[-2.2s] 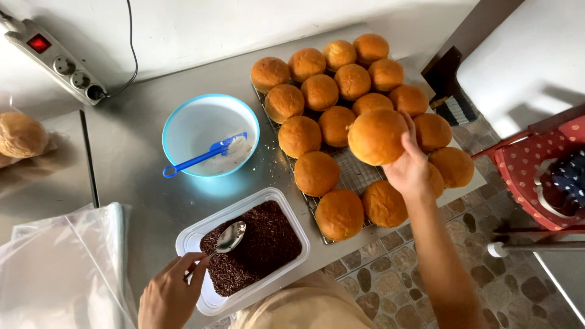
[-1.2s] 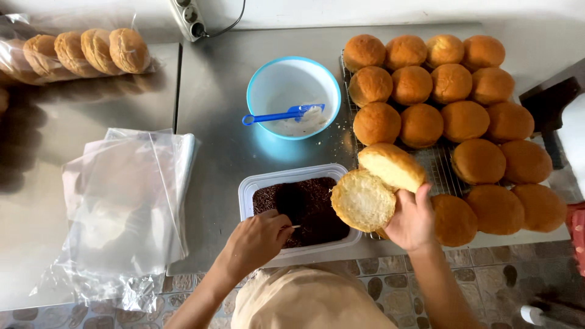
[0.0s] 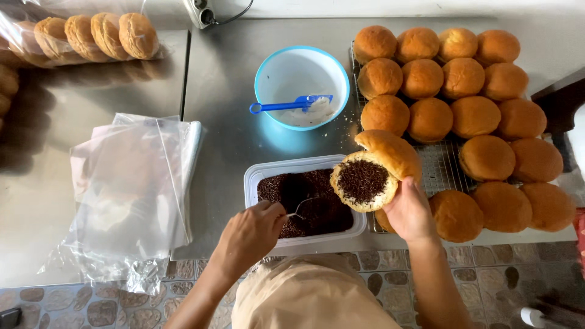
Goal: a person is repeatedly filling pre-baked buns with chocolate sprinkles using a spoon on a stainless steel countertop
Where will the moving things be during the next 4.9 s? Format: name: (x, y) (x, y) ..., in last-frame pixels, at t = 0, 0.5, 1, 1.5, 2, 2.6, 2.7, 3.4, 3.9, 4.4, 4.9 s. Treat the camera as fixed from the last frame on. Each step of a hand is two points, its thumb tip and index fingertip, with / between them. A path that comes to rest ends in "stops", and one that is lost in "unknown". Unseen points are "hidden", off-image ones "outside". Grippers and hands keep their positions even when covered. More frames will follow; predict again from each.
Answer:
metal spoon: (296, 213) (287, 187) (276, 203) (255, 202) (257, 199) (253, 199) (253, 197) (253, 199) (257, 199) (265, 197) (285, 180)
golden sliced bun: (375, 171) (327, 172) (339, 175) (343, 176) (361, 162) (444, 159) stops
golden sliced bun: (430, 120) (430, 120) (430, 120) (430, 120) (430, 120) (430, 120) (430, 120) (430, 120) (428, 116) (465, 97) (395, 160)
left hand: (283, 216)/(280, 220) (270, 206)/(271, 204) (262, 210)/(260, 210) (241, 211)/(239, 212) (242, 209)/(241, 209) (240, 208)/(237, 207) (239, 207)/(236, 207) (241, 207)/(235, 210) (245, 207)/(237, 208) (255, 207)/(245, 207) (262, 190)/(266, 195)
right hand: (407, 176)/(385, 150) (369, 169)/(332, 150) (376, 187)/(345, 151) (387, 204)/(362, 142) (400, 147)/(375, 134) (447, 158)/(458, 137) (441, 158)/(452, 137) (470, 221)/(479, 226) (432, 96)/(441, 116) (498, 98)/(497, 76) (433, 176)/(397, 146)

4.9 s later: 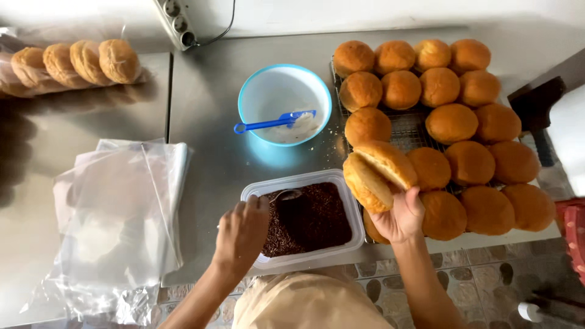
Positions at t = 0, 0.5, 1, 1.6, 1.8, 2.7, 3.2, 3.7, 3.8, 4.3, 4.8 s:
metal spoon: (274, 198) (299, 238) (276, 220) (300, 229) (300, 232) (286, 206) (259, 218) stops
golden sliced bun: (379, 175) (374, 182) (346, 195) (349, 188) (367, 180) (326, 191) (340, 187) (364, 157) (393, 129) (413, 117) (412, 125)
left hand: (251, 210)/(256, 215) (296, 239)/(291, 243) (265, 228)/(250, 240) (287, 233)/(281, 242) (288, 236)/(280, 245) (271, 219)/(267, 220) (246, 228)/(241, 230) (239, 225)/(238, 227) (240, 226)/(238, 226) (243, 224)/(240, 225) (247, 223)/(245, 226)
right hand: (416, 189)/(380, 161) (409, 182)/(377, 168) (373, 200)/(360, 167) (388, 186)/(358, 167) (402, 184)/(379, 162) (366, 187)/(333, 169) (368, 209)/(354, 162) (391, 148)/(382, 129) (415, 130)/(416, 108) (414, 115)/(420, 97) (423, 124)/(426, 107)

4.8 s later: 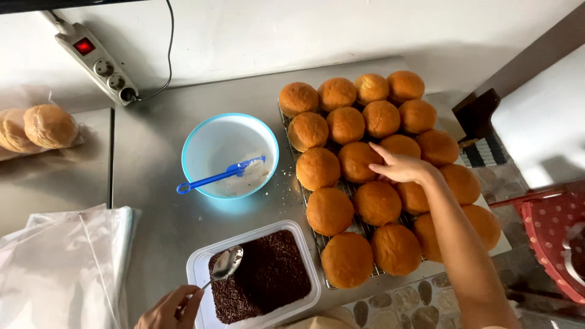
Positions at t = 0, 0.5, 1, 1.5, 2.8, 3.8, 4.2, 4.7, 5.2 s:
metal spoon: (212, 280) (209, 277) (214, 277) (255, 283) (261, 296) (235, 284) (212, 298) (210, 288) (220, 277)
golden sliced bun: (346, 125) (342, 126) (362, 130) (318, 231) (302, 247) (271, 257) (286, 256) (283, 253) (359, 113)
left hand: (202, 293)/(201, 295) (199, 291)/(200, 291) (205, 290)/(204, 290) (248, 294)/(246, 300) (246, 304)/(242, 313) (219, 300)/(218, 300) (195, 312)/(192, 312) (193, 305)/(193, 304) (207, 286)/(206, 290)
right hand: (370, 164)/(372, 144) (343, 109)/(359, 111) (389, 132)/(378, 108) (354, 233)/(321, 215) (334, 251)/(309, 229) (311, 255)/(276, 232) (309, 286)/(295, 222) (295, 238)/(302, 195) (369, 107)/(378, 96)

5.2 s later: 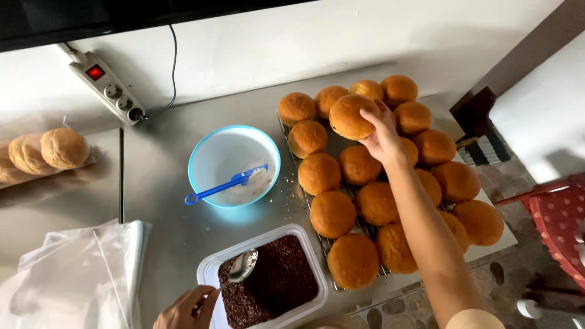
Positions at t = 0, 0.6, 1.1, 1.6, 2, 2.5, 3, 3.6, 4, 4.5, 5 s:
metal spoon: (229, 282) (230, 283) (223, 287) (235, 272) (263, 271) (256, 299) (221, 281) (246, 299) (234, 276) (228, 293) (213, 292)
golden sliced bun: (353, 117) (342, 131) stops
golden sliced bun: (329, 100) (329, 100) (327, 97) (355, 104) (346, 209) (327, 247) (284, 260) (314, 239) (276, 250) (285, 252) (281, 261)
left hand: (216, 292)/(216, 296) (220, 296)/(220, 297) (210, 295)/(210, 296) (225, 284)/(224, 285) (244, 285)/(248, 289) (247, 303)/(244, 307) (209, 307)/(211, 293) (235, 307)/(230, 312) (215, 303)/(219, 299) (214, 305)/(212, 305) (197, 308)/(197, 307)
right hand: (362, 111)/(370, 101) (349, 109)/(356, 107) (319, 89)/(340, 87) (380, 116)/(366, 92) (383, 222)/(338, 196) (360, 249)/(330, 223) (318, 259)/(291, 236) (336, 248)/(319, 220) (309, 242)/(280, 227) (314, 259)/(289, 215) (319, 281)/(290, 216)

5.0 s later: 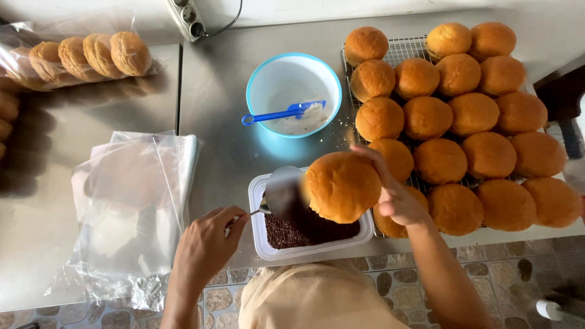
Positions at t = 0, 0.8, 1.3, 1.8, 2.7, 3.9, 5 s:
metal spoon: (261, 209) (267, 211) (266, 212) (264, 212) (301, 201) (275, 187) (301, 213)
golden sliced bun: (342, 186) (439, 27) (404, 37) stops
golden sliced bun: (366, 45) (366, 45) (366, 45) (355, 41) (385, 146) (337, 192) (331, 182)
left hand: (245, 220)/(244, 220) (257, 217)/(257, 221) unknown
right hand: (383, 210)/(355, 146) (450, 23)/(465, 14) (399, 27)/(418, 23) (349, 31)/(371, 27) (424, 159)/(381, 136) (375, 191)/(346, 173) (372, 179)/(339, 158)

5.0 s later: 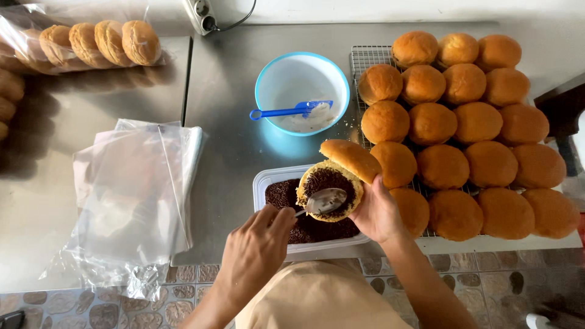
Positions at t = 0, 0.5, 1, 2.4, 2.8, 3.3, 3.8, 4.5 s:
metal spoon: (306, 209) (277, 210) (268, 204) (281, 201) (285, 199) (308, 212) (298, 220) (283, 196)
golden sliced bun: (336, 181) (352, 184) (345, 189) (373, 47) stops
golden sliced bun: (380, 84) (380, 84) (380, 84) (374, 83) (401, 64) (397, 162) (391, 175) (348, 186)
left hand: (290, 221)/(286, 221) (263, 214)/(257, 217) (254, 211)/(250, 211) (272, 206)/(270, 208) (276, 206)/(271, 205) (302, 215)/(298, 222) (289, 220)/(283, 224) (266, 207)/(268, 204)
right hand: (378, 179)/(345, 158) (373, 211)/(365, 156) (348, 198)/(372, 141) (374, 68)/(399, 77) (425, 54)/(411, 45) (434, 179)/(392, 148) (443, 172)/(389, 156) (388, 182)/(349, 162)

